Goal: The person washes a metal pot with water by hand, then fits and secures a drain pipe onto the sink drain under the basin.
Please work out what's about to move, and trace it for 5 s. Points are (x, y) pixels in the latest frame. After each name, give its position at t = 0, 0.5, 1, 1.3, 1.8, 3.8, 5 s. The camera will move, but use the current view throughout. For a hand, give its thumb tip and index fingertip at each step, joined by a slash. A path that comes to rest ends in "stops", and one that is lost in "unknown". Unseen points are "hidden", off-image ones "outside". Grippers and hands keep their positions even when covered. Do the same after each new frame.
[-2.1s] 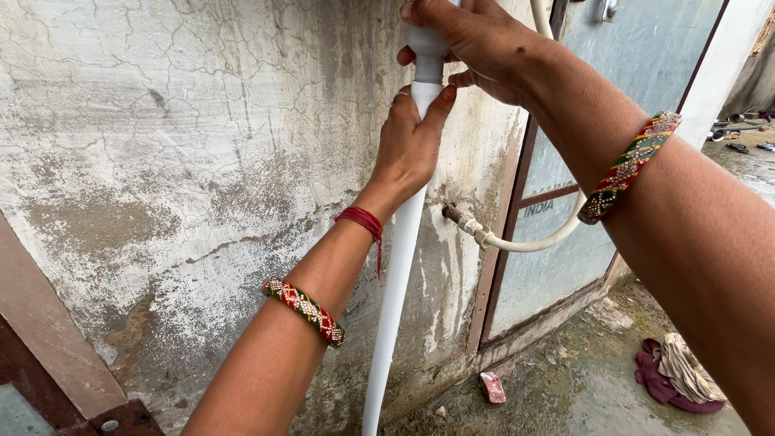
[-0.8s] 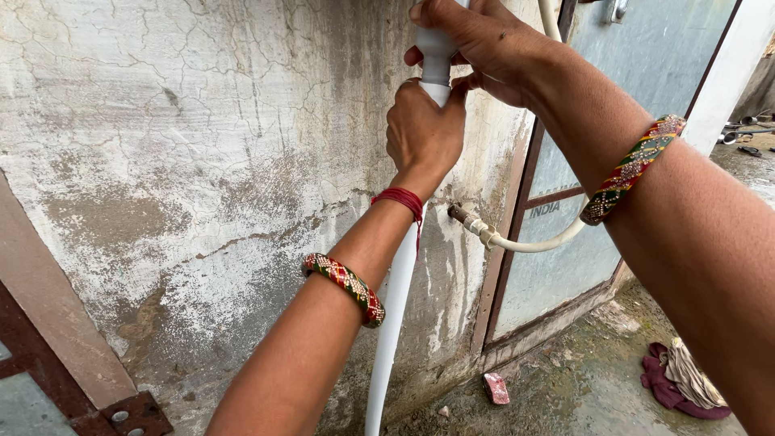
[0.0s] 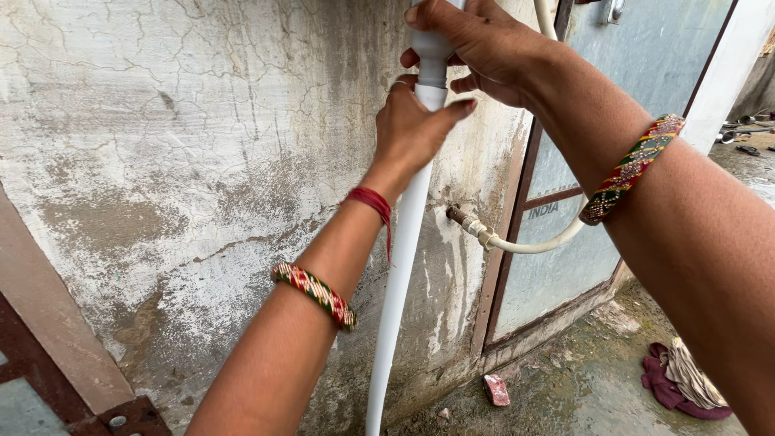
white drain pipe with grey connector: (409, 225) (401, 265) (408, 226) (407, 228) (400, 279) (401, 245) (405, 239)
left hand: (473, 101)/(435, 98) (450, 91)/(431, 100) (450, 85)/(443, 118) (445, 82)/(440, 114) (447, 113)/(418, 90) (451, 140)/(422, 118) (471, 84)/(449, 114)

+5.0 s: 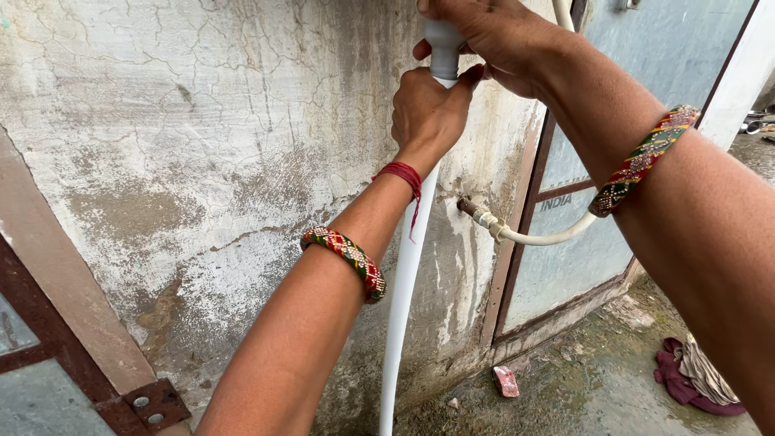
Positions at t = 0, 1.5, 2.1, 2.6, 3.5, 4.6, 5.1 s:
white drain pipe with grey connector: (414, 228) (425, 211) (427, 213) (426, 211) (429, 206) stops
left hand: (482, 73)/(460, 103) outside outside outside outside outside outside
right hand: (421, 8)/(425, 17) outside/(460, 13) outside/(460, 25) outside/(456, 13) outside/(452, 14) outside/(458, 4) outside/(459, 13)

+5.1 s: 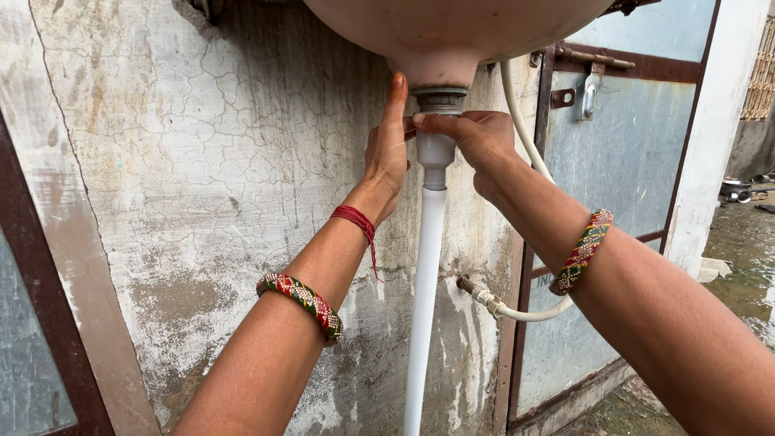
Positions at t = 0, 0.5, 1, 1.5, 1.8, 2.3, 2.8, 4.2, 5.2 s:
left hand: (398, 86)/(403, 92) (393, 90)/(398, 98) (389, 96)/(403, 95) (380, 81)/(438, 119) (377, 86)/(391, 85) (420, 120)/(433, 139) (454, 123)/(435, 140) (446, 118)/(438, 138) (429, 119)/(422, 124)
right hand: (420, 120)/(439, 136) (430, 122)/(442, 130) (427, 121)/(443, 132) (429, 121)/(444, 127) (433, 122)/(449, 127) (440, 129)/(442, 128) (438, 143)/(435, 142) (443, 139)/(443, 129) (441, 121)/(445, 129)

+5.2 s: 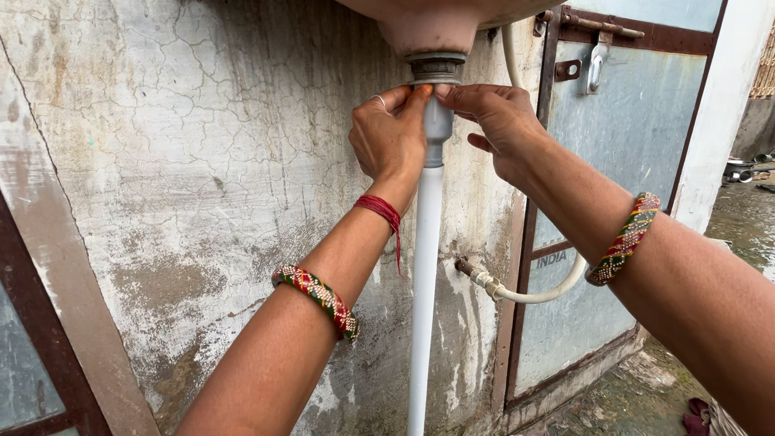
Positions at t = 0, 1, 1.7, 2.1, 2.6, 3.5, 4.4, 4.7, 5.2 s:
left hand: (425, 92)/(417, 98) (422, 89)/(421, 101) (460, 90)/(429, 121) (460, 90)/(426, 118) (457, 90)/(424, 115) (448, 101)/(427, 120) (446, 89)/(436, 109) stops
right hand: (438, 94)/(443, 103) (438, 95)/(446, 104) (433, 130)/(433, 119) (432, 128)/(432, 118) (429, 125)/(434, 117) (436, 126)/(440, 111) (431, 120)/(437, 117) (432, 119)/(441, 119) (434, 118)/(447, 113)

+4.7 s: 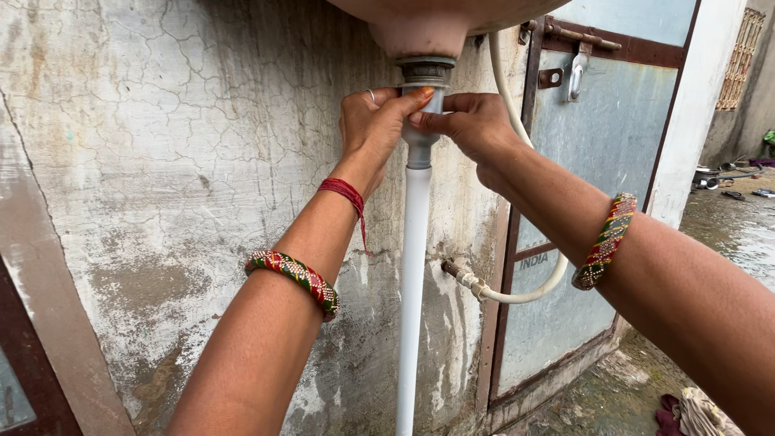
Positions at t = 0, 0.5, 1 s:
left hand: (426, 94)/(418, 111) (424, 94)/(418, 112) (396, 94)/(381, 92)
right hand: (415, 122)/(424, 122) (417, 121)/(430, 116) (427, 101)/(454, 87)

